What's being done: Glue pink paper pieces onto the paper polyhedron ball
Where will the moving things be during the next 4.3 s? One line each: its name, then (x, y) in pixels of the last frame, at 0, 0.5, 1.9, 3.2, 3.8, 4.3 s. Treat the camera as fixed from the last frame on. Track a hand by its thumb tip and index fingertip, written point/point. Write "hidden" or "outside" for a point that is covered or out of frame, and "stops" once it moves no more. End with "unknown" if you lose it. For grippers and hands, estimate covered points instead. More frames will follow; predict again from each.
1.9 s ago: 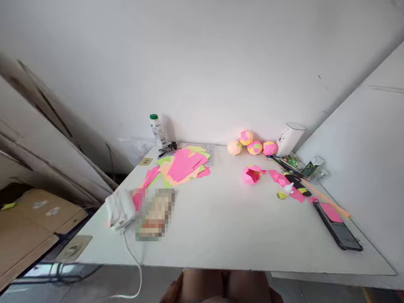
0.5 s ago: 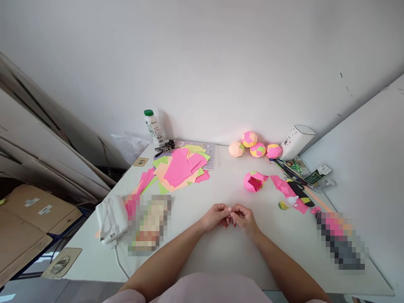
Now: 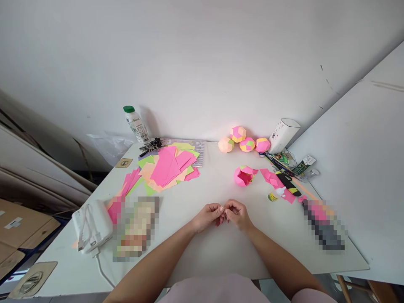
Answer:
open pink paper polyhedron ball: (244, 176) (244, 176) (214, 200) (209, 195) stops
left hand: (225, 206)/(222, 217) (224, 204)/(221, 215) (220, 210)/(211, 185) (215, 202)/(206, 181) (214, 206)/(206, 180) (225, 227)/(229, 227)
right hand: (224, 210)/(226, 213) (223, 210)/(224, 214) (227, 211)/(221, 200) (232, 198)/(229, 194) (242, 194)/(237, 190) (231, 200)/(226, 202)

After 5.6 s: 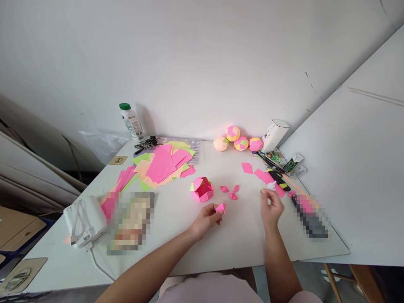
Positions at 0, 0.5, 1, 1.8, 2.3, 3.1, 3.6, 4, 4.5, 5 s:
small white glue bottle with yellow label: (269, 188) (258, 190) (245, 180) (236, 193) (235, 194) (238, 197) (238, 198) stops
right hand: (265, 194)/(265, 192) (254, 193)/(259, 188) (249, 180)/(246, 174) (238, 192)/(233, 190) (236, 194)/(232, 192) (235, 196)/(234, 194) (235, 198)/(234, 195) (234, 199)/(234, 197) (233, 201)/(236, 196) (230, 203)/(233, 198)

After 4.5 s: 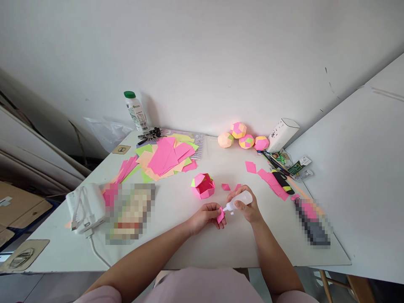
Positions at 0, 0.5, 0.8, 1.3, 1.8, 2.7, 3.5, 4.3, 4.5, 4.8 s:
right hand: (235, 202)/(238, 196) (232, 204)/(235, 198) (239, 191)/(239, 194) (236, 185)/(233, 198) (237, 187)/(236, 194) (238, 191)/(236, 193) (237, 191)/(236, 193) (238, 191)/(236, 192) (237, 192)/(236, 192) (237, 194)/(236, 194)

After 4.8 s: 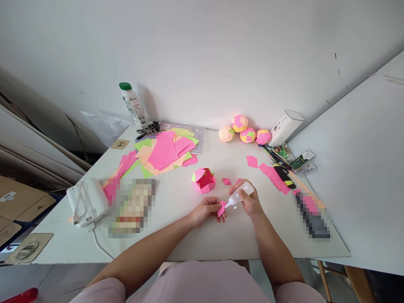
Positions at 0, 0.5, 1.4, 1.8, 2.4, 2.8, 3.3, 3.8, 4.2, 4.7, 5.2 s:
small white glue bottle with yellow label: (241, 193) (241, 192) (239, 193) (238, 193) (236, 195) (236, 196) (239, 192) (238, 193) (238, 194) (237, 193) (242, 175)
right hand: (238, 189)/(238, 189) (238, 188)/(237, 188) (238, 185)/(236, 188) (242, 181)/(238, 184) (238, 182)/(234, 187) (239, 182)/(235, 187) (240, 183)/(238, 185) (241, 181)/(239, 184) (240, 182)/(238, 185) (241, 181)/(238, 185) (251, 173)/(247, 173)

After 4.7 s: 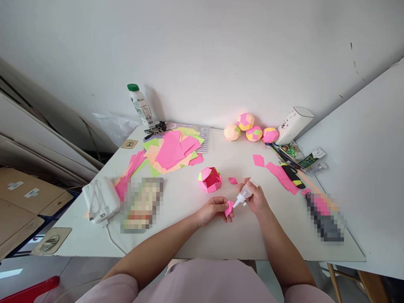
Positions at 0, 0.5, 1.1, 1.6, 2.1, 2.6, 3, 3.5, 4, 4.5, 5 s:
small white glue bottle with yellow label: (245, 193) (249, 175) (262, 171) (267, 176) (267, 176) (265, 173) (265, 173) (265, 176) (261, 176) (258, 194) (247, 196)
folded pink paper diamond: (229, 209) (228, 207) (228, 202) (226, 199) (231, 206) (227, 197) (226, 195) (227, 200) stops
left hand: (232, 205)/(229, 210) (230, 203)/(229, 209) (229, 205)/(229, 207) (228, 201)/(227, 205) (233, 207)/(228, 211) (226, 196)/(224, 203) (228, 197)/(225, 204) (230, 200)/(225, 207) (228, 199)/(225, 205) (224, 194)/(222, 199) (225, 194)/(223, 199)
right hand: (248, 181)/(245, 185) (258, 173)/(255, 173) (255, 175)/(264, 171) (261, 182)/(275, 170) (262, 183)/(266, 174) (233, 204)/(228, 200) (229, 203)/(230, 207) (269, 180)/(274, 174) (254, 184)/(255, 174) (257, 204)/(254, 190) (244, 206)/(242, 193)

